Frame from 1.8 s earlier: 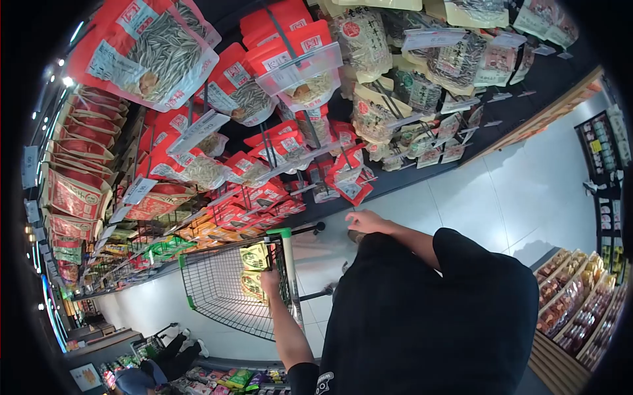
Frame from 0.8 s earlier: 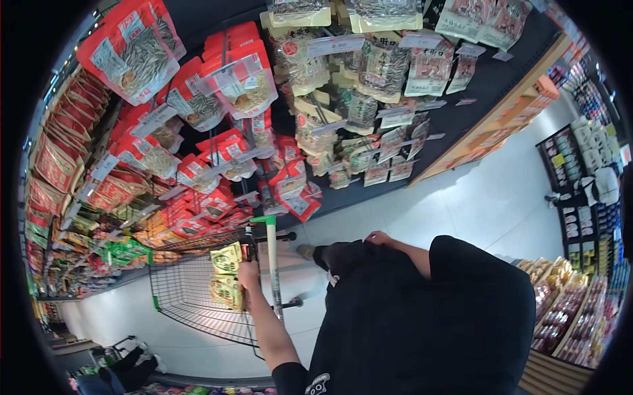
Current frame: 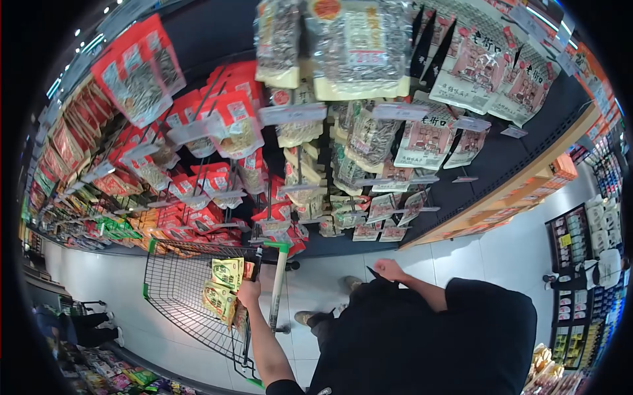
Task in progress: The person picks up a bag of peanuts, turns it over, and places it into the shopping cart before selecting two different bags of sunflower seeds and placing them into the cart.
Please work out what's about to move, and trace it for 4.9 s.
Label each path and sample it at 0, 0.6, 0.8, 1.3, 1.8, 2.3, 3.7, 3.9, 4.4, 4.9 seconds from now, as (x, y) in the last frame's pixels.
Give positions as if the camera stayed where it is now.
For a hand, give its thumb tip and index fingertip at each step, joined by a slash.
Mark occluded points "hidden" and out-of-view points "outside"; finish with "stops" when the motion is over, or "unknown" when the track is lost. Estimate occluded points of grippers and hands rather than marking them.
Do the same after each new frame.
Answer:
wire shopping cart with green corners: (206, 294) (236, 295) (245, 294) (253, 292) (255, 293) (256, 295) (243, 293) stops
white and pink snack bag: (425, 140) (425, 140) (425, 140) (433, 143) (435, 147) (407, 229) (276, 290) (296, 283) (344, 273) (298, 282)
left hand: (257, 277)/(251, 283) (301, 273)/(292, 282) (314, 274)/(305, 280) (319, 279)/(313, 280) (319, 277)/(313, 279) (319, 278)/(313, 279) (280, 328)/(279, 306) (295, 310)/(297, 292) (326, 291)/(338, 280) (297, 312)/(288, 299)
right hand: (373, 269)/(374, 267) (442, 142)/(453, 137) (435, 138)/(448, 135) (448, 151)/(453, 144) (459, 161)/(454, 156) (416, 187)/(406, 181) (312, 259)/(301, 271) (307, 257)/(296, 273) (309, 271)/(314, 282) (300, 253)/(296, 257)

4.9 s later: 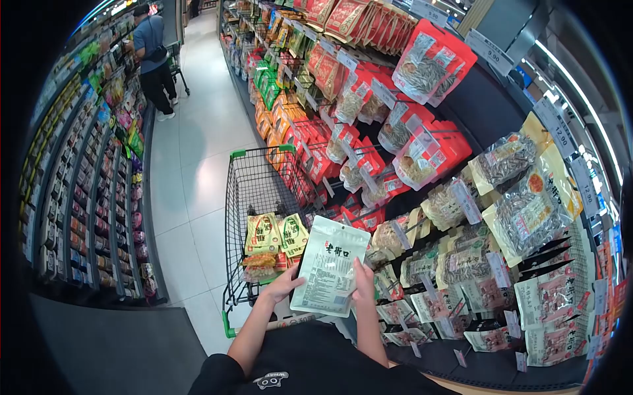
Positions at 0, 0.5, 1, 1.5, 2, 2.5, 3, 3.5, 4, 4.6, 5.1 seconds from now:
wire shopping cart with green corners: (275, 225) (275, 225) (275, 225) (275, 225) (275, 220) (276, 225) (282, 220) (280, 217) (284, 213) (290, 204) (307, 224)
white and pink snack bag: (330, 267) (318, 263) (297, 273) (274, 276) (245, 211) (296, 213) (298, 240) (297, 239) (297, 230) stops
left hand: (306, 276)/(309, 264) (299, 277)/(299, 261) (284, 254)/(278, 245) (260, 269)/(259, 266) (246, 225)/(244, 227) (290, 210)/(291, 209) (300, 261)/(296, 259) (301, 260)/(296, 256) (285, 270)/(292, 261) (299, 276)/(303, 270) (339, 314)/(343, 310)
right hand: (356, 259)/(349, 257) (336, 261)/(335, 257) (312, 267)/(310, 265) (288, 272)/(290, 263) (299, 270)/(308, 271) (297, 270)/(308, 271) (296, 267)/(308, 267) (296, 267)/(308, 268) (295, 257)/(301, 258) (293, 242)/(298, 244) (294, 268)/(295, 266)

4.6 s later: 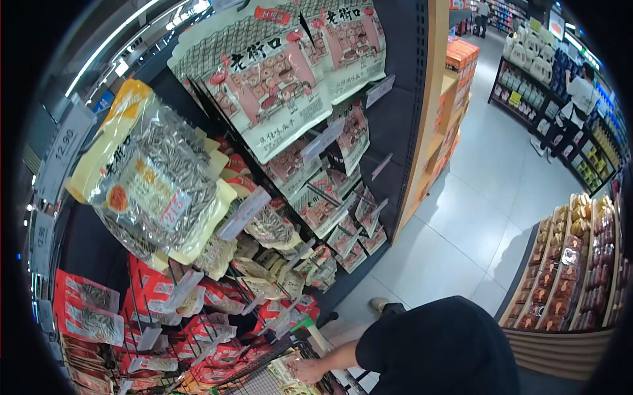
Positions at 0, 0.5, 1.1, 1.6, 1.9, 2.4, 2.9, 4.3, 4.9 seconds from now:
wire shopping cart with green corners: (272, 377) (284, 360) (282, 365) (282, 371) (279, 374) (266, 389) outside outside outside
left hand: (335, 370)/(328, 366) (361, 323)/(355, 318) (351, 342)/(346, 339) (340, 357)/(335, 354) (334, 363)/(330, 361) (321, 387)/(319, 385) outside outside outside
right hand: (306, 382)/(305, 375) (328, 381)/(327, 378) (332, 377)/(329, 372) (329, 378)/(325, 375) (324, 383)/(321, 378) (309, 394)/(308, 388) outside outside outside

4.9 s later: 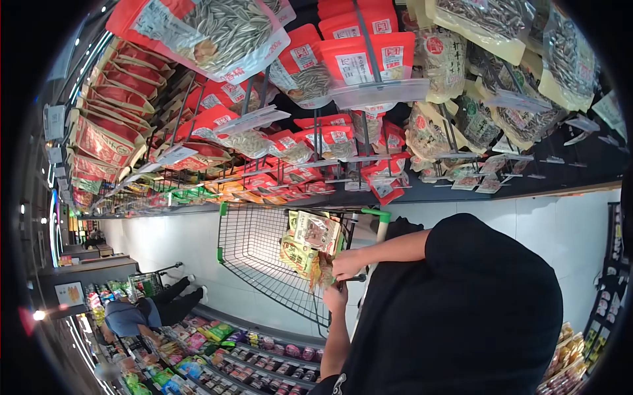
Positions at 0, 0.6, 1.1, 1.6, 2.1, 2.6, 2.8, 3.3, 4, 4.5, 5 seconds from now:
wire shopping cart with green corners: (285, 255) (280, 251) (269, 255) (253, 271) (236, 274) (213, 265) (204, 260) (184, 249) (166, 247) (158, 246) (152, 245)
left hand: (344, 279)/(341, 284) (333, 282)/(325, 284) (325, 283)/(320, 282) (305, 291)/(301, 286) (281, 296)/(277, 292) (256, 284)/(253, 280) (245, 279)/(244, 276) (218, 268)/(217, 266) (191, 259)/(191, 257) (179, 256)/(180, 256) (172, 254)/(173, 254)
right hand: (340, 280)/(342, 275) (355, 262)/(346, 251) (342, 263)/(331, 248) (320, 274)/(314, 259) (289, 283)/(288, 269) (256, 269)/(254, 255) (242, 263)/(242, 249) (209, 249)/(212, 238) (184, 241)/(186, 231) (173, 240)/(175, 232) (165, 239)/(168, 231)

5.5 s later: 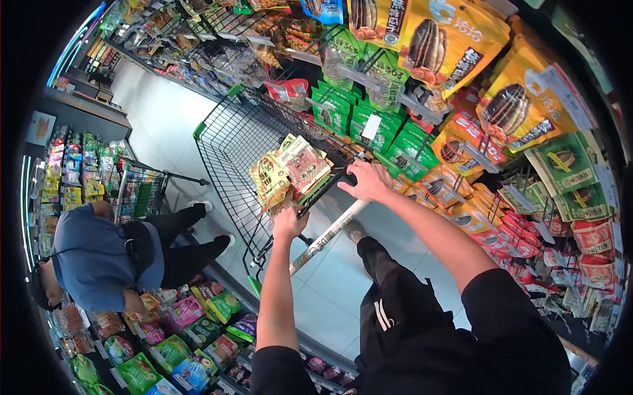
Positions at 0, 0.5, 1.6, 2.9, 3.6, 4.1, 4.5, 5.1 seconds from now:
wire shopping cart with green corners: (265, 166) (244, 141) (205, 130) (222, 122) (228, 118) (230, 120) stops
small white price tag: (371, 126) (371, 126) (371, 126) (381, 125) (394, 129) (388, 135) (385, 133) (383, 136)
left hand: (307, 216)/(303, 210) (273, 191)/(271, 187) (235, 174)/(235, 171) (244, 166)/(241, 163) (246, 164)/(242, 163) (249, 167)/(247, 166) (251, 170)/(248, 168) (253, 171)/(250, 170)
right hand: (342, 186)/(353, 175) (297, 158)/(311, 150) (255, 139)/(266, 135) (385, 127)/(386, 122) (395, 127)/(394, 127) (388, 129)/(389, 129) (383, 133)/(384, 129) (380, 136)/(380, 130)

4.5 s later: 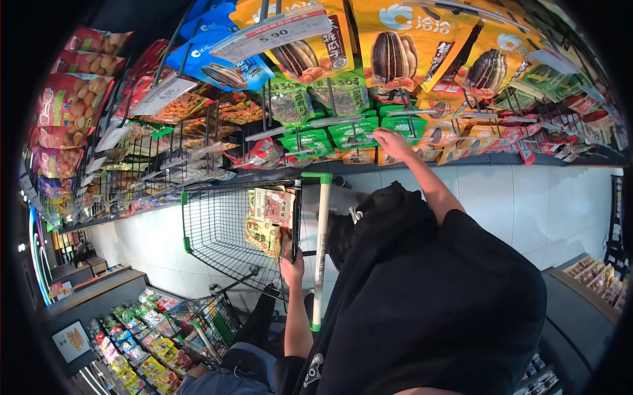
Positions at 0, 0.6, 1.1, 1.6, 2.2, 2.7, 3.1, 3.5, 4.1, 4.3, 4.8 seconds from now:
right hand: (375, 138)/(372, 133) (374, 141)/(368, 136) (377, 140)/(375, 135) (373, 141)/(370, 135) (358, 153)/(361, 134) (364, 136)/(369, 139) (368, 120)/(362, 133) (374, 129)/(376, 134) (368, 133)/(372, 133) (367, 132)/(371, 133) (371, 142)/(375, 136)

